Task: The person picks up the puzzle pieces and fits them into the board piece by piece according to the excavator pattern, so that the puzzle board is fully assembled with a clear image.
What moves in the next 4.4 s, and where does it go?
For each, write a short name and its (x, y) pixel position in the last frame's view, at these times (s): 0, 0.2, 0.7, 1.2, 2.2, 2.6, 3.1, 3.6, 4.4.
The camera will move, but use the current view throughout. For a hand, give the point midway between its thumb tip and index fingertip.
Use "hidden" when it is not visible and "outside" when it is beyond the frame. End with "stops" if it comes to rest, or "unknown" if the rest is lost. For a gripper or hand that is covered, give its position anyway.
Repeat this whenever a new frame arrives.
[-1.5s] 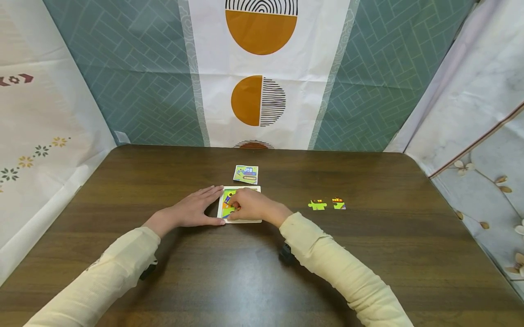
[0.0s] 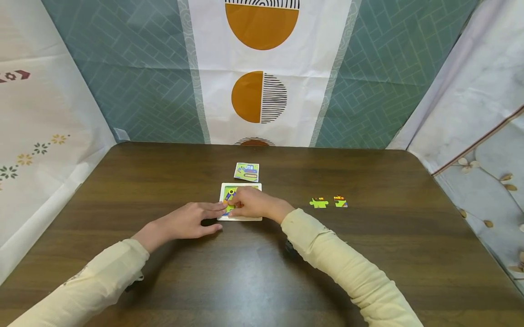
right hand: (228, 214) (227, 213) (227, 213) (229, 207) (228, 210) (228, 210) (233, 204) (255, 196) (297, 196)

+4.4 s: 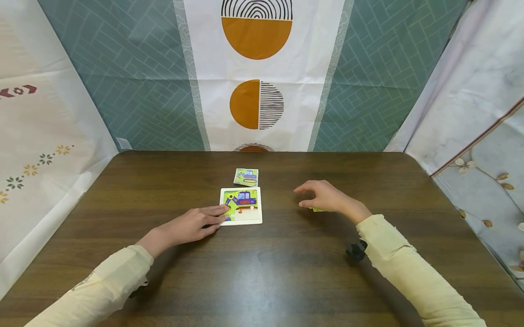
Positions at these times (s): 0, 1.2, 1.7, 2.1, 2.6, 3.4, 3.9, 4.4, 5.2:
green puzzle piece with side tabs and orange track: (318, 210) (317, 208) (315, 206) (305, 204) (288, 203) (259, 208) (246, 210) (241, 214) (239, 215)
right hand: (295, 199) (316, 209) (313, 208) (303, 206) (286, 204) (258, 210) (244, 213) (239, 217) (238, 218)

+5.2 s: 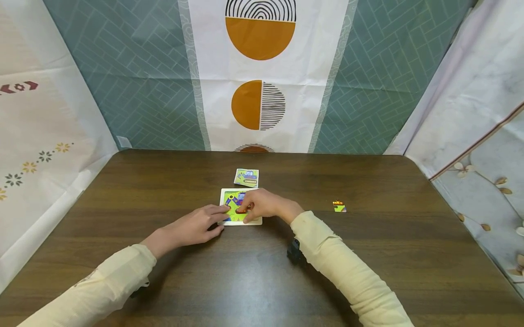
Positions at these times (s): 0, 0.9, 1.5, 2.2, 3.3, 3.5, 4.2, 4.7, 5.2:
left hand: (223, 224) (230, 225) (231, 226) stops
right hand: (238, 218) (239, 217) (242, 214) (243, 214) (259, 199) (269, 196) (304, 197) (327, 198) (336, 205)

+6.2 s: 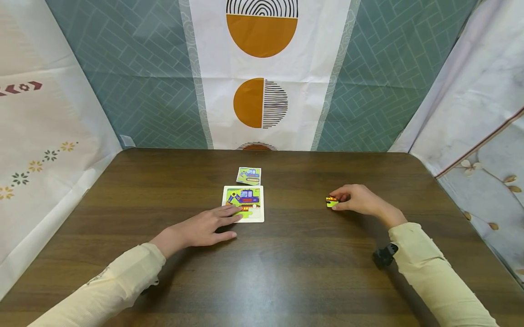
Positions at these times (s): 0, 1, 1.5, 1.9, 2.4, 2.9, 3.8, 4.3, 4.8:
green corner puzzle piece with orange track: (332, 202) (287, 195) (272, 200) (263, 208) (256, 211) (254, 212) (254, 213) (255, 213) hidden
left hand: (236, 227) (236, 227) (236, 227) (236, 227) (236, 227) (236, 227) (237, 226) (247, 225) unknown
right hand: (330, 202) (285, 196) (270, 201) (261, 208) (253, 212) stops

